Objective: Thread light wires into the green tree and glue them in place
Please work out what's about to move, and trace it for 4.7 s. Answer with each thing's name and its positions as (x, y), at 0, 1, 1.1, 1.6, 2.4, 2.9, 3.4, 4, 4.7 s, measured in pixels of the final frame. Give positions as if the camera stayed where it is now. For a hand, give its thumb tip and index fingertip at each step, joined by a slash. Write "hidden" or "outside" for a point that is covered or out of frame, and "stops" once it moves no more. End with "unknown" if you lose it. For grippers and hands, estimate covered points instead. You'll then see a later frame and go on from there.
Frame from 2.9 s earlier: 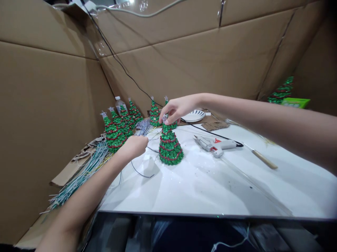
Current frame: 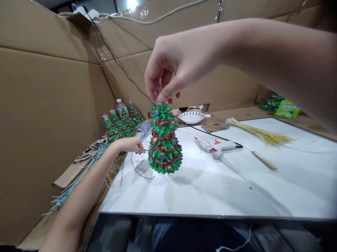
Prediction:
green miniature Christmas tree with red garland: (164, 140) (167, 139) (168, 138) (170, 141) (171, 147) stops
wooden-handled awl: (261, 158) (261, 158) (261, 158) (261, 158) (261, 158) (261, 158) (258, 148) (180, 150) (171, 152)
thin teal light wire: (146, 150) (147, 151) (148, 151) (149, 152) (152, 154) (149, 157) stops
left hand: (144, 154)/(140, 156) (144, 155)/(139, 157) (144, 155)/(140, 157) (145, 155)/(140, 157) (145, 154)/(146, 156) (155, 131)/(158, 118) (171, 122)/(173, 121) stops
right hand: (162, 100)/(156, 103) (166, 100)/(158, 103) (166, 99)/(159, 103) (169, 104)/(163, 110) (169, 119)/(159, 120) (243, 133)/(244, 133) (258, 151)/(253, 145) (198, 147)/(199, 150) (187, 147)/(193, 153)

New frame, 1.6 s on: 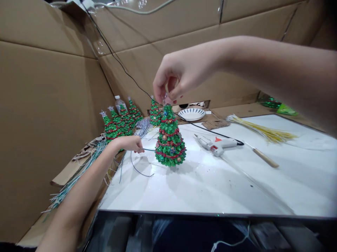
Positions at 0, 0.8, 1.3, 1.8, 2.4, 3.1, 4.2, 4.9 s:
green miniature Christmas tree with red garland: (170, 138) (171, 144) stops
wooden-handled awl: (263, 155) (263, 155) (263, 155) (263, 147) (178, 150) (168, 152) hidden (171, 146)
left hand: (144, 152)/(140, 155) (144, 152)/(145, 153) (154, 128)/(157, 115) (171, 118)/(173, 117) stops
right hand: (168, 100)/(162, 105) (169, 115)/(158, 116) (245, 130)/(246, 130) (260, 148)/(255, 142) (199, 144)/(200, 147) (187, 145)/(193, 150) (184, 144)/(193, 151) (181, 137)/(192, 146)

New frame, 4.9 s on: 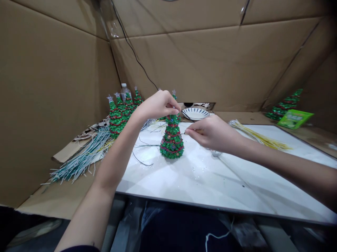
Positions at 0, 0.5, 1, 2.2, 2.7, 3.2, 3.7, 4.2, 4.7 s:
wooden-handled awl: (186, 134) (191, 143) (187, 142) (195, 146) (195, 143) (196, 140) (207, 124) (191, 148) (193, 137)
right hand: (188, 131)/(196, 141) (193, 146)/(187, 143) (193, 146)/(191, 147) (188, 145)/(183, 146) (184, 137)/(185, 141) (195, 138)/(201, 143) (201, 124)/(199, 131) (185, 149)/(182, 145) (185, 139)/(183, 141)

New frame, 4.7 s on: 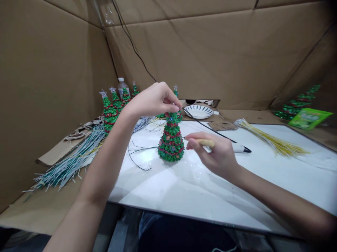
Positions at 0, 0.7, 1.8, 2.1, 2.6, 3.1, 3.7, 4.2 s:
wooden-handled awl: (199, 142) (206, 140) (205, 149) (204, 145) (196, 161) (190, 143) (204, 139) (202, 144)
right hand: (189, 143)/(187, 145) (201, 137)/(194, 140) (201, 148)/(194, 145) (197, 146)/(191, 142) (189, 157)/(183, 153) (180, 143)/(181, 147) (202, 134)/(194, 137) (195, 145)/(189, 142)

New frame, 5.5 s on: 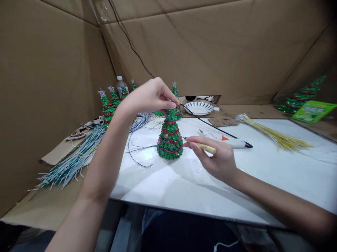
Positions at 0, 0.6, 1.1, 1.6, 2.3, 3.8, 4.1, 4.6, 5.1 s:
green miniature Christmas tree with red garland: (170, 136) (169, 137) (169, 138) (168, 137) (169, 139) (179, 139) stops
wooden-handled awl: (200, 145) (201, 146) (209, 145) (199, 144) (198, 131) (209, 155) stops
bundle of yellow and white light wires: (271, 133) (271, 133) (271, 133) (271, 133) (271, 133) (271, 133) (272, 129) (320, 78) (331, 81)
left hand: (174, 108)/(177, 106) (174, 109)/(177, 106) (175, 109)/(179, 107) (175, 108)/(177, 106) (175, 107)/(178, 105) (174, 105)/(178, 100) (172, 95)/(174, 90) (169, 63)/(167, 71) (233, 105)/(244, 75)
right hand: (192, 148)/(186, 141) (195, 148)/(186, 144) (205, 147)/(196, 143) (193, 147)/(187, 140) (193, 129)/(186, 137) (253, 120)/(257, 119) (255, 129)/(263, 125) (304, 87)/(300, 76) (273, 105)/(281, 85)

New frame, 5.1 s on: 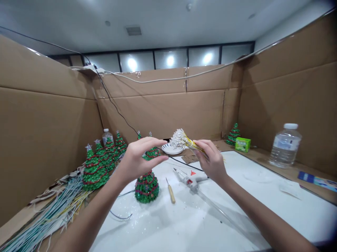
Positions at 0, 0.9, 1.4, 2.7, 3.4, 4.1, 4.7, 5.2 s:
bundle of yellow and white light wires: (196, 147) (188, 158) (185, 162) (180, 169) stops
left hand: (167, 158)/(168, 145) (173, 156)/(173, 149) (173, 156)/(172, 153) (169, 153)/(173, 152) (170, 154)/(172, 154) (170, 154)/(171, 151) (169, 154)/(172, 154) (171, 154)/(172, 155)
right hand: (197, 151)/(193, 142) (188, 159)/(182, 152) (185, 161)/(179, 157) (180, 165)/(173, 161) (181, 163)/(174, 159) stops

